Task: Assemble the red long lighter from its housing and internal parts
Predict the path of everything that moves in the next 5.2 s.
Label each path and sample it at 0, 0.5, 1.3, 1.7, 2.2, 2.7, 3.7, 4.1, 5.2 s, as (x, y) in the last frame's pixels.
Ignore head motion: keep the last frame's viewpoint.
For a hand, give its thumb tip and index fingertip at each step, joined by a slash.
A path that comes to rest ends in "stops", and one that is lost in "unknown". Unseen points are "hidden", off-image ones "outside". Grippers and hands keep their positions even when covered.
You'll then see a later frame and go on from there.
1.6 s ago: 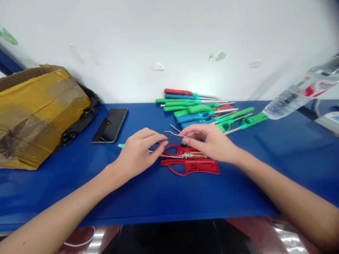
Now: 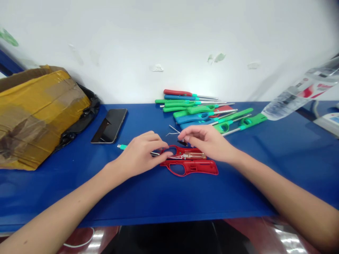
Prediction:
metal nozzle tube with teal collar and wire: (124, 147) (133, 149) (131, 149) (127, 150) (124, 151) stops
left hand: (171, 153)/(170, 149) (177, 155)/(180, 157) (174, 146)/(175, 145) (171, 142)/(169, 142) (170, 140)/(169, 140) (171, 143)/(173, 145) (174, 149)/(178, 149) (175, 149)/(176, 151) (174, 147)/(176, 147)
right hand: (183, 138)/(179, 140) (183, 139)/(178, 139) (183, 138)/(179, 138) (183, 137)/(179, 138) (183, 143)/(177, 136) (184, 137)/(176, 130) (184, 136)/(182, 132) (183, 137)/(182, 133) (180, 141)/(179, 136)

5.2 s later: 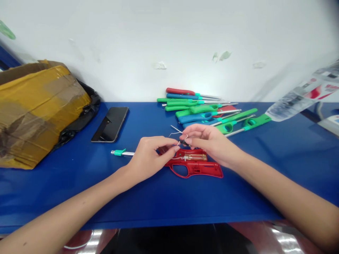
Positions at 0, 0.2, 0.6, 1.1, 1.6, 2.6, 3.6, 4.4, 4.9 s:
black piezo igniter with white wire: (184, 143) (184, 141) (184, 142) (181, 147) (178, 144) (161, 126) (168, 135) (172, 141) (174, 144)
left hand: (178, 148)/(180, 147) (178, 147)/(180, 148) (178, 151)/(179, 151) (177, 151)/(177, 154) (177, 146)/(173, 145) (160, 128)/(161, 126) (170, 141)/(172, 138) (172, 142)/(172, 141) (177, 148)/(177, 149)
right hand: (185, 141)/(183, 136) (186, 140)/(184, 135) (187, 136)/(181, 135) (182, 151)/(178, 140) (182, 145)/(179, 145) (184, 137)/(176, 138) (174, 136)/(170, 138) (182, 140)/(177, 138) (178, 138)/(176, 134)

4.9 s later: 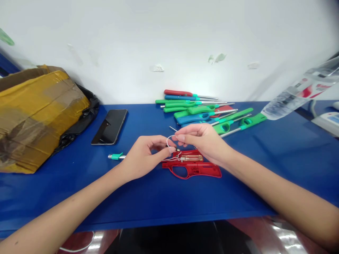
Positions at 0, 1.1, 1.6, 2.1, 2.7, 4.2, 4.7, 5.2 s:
black piezo igniter with white wire: (173, 145) (174, 151) (176, 152) (177, 150) (179, 150) (177, 148) (177, 149) (177, 151)
left hand: (175, 148)/(176, 150) (174, 152)/(174, 153) (174, 151)/(175, 152) (175, 150)/(175, 150) (176, 151)/(176, 151) (175, 149)/(175, 146) (175, 150)/(178, 150) (176, 156)/(181, 151)
right hand: (176, 139)/(174, 135) (188, 150)/(183, 149) (185, 154)/(182, 153) (182, 156)/(181, 153) (184, 154)/(183, 152) (186, 153)/(184, 153) (189, 161)/(183, 164) (182, 161)/(179, 160)

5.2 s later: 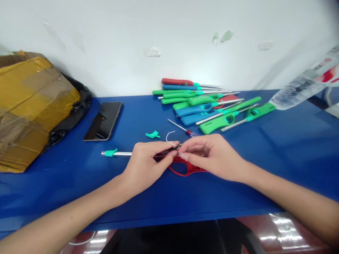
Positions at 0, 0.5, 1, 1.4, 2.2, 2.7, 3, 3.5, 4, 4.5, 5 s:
left hand: (175, 152)/(180, 147) (173, 150)/(179, 146) (174, 149)/(177, 146) (178, 150)/(178, 146) (175, 148)/(174, 146) (178, 149)/(176, 147) (179, 150)/(178, 144) (180, 148)/(179, 142) (178, 147)/(183, 141) (178, 147)/(181, 141) (177, 146)/(179, 141)
right hand: (181, 158)/(178, 157) (187, 149)/(184, 149) (187, 159)/(179, 159) (187, 156)/(178, 159) (185, 148)/(181, 152) (183, 147)/(180, 147) (182, 146)/(180, 144) (179, 151)/(182, 144) (179, 147)/(181, 143) stops

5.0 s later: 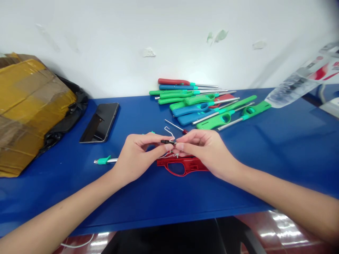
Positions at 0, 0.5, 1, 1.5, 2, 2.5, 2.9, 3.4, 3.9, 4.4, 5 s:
left hand: (173, 146)/(175, 141) (172, 147)/(174, 142) (175, 148)/(175, 141) (177, 150)/(176, 143) (177, 151)/(178, 147) (177, 149)/(179, 147) (169, 145)/(169, 138) (168, 147)/(173, 148) (168, 142)/(168, 145) (169, 145)/(169, 142) (169, 145)/(170, 142)
right hand: (176, 149)/(178, 143) (176, 144)/(177, 142) (175, 147)/(177, 144) (177, 146)/(176, 144) (177, 142)/(178, 140) (178, 145)/(177, 142) (179, 144)/(179, 140) (178, 144)/(178, 139) (181, 136)/(176, 134) (179, 144)/(175, 142) (178, 146)/(177, 144)

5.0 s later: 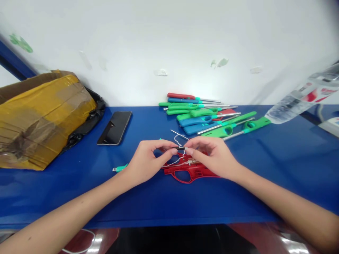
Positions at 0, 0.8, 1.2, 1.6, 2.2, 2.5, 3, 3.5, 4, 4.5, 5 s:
left hand: (177, 151)/(178, 149) (178, 151)/(177, 150) (178, 153)/(178, 149) (180, 158)/(179, 150) (180, 154)/(178, 149) (180, 153)/(179, 148) (178, 155)/(179, 149) (175, 151)/(176, 152) (175, 150)/(176, 152) (173, 153)/(175, 153) (174, 154)/(176, 154)

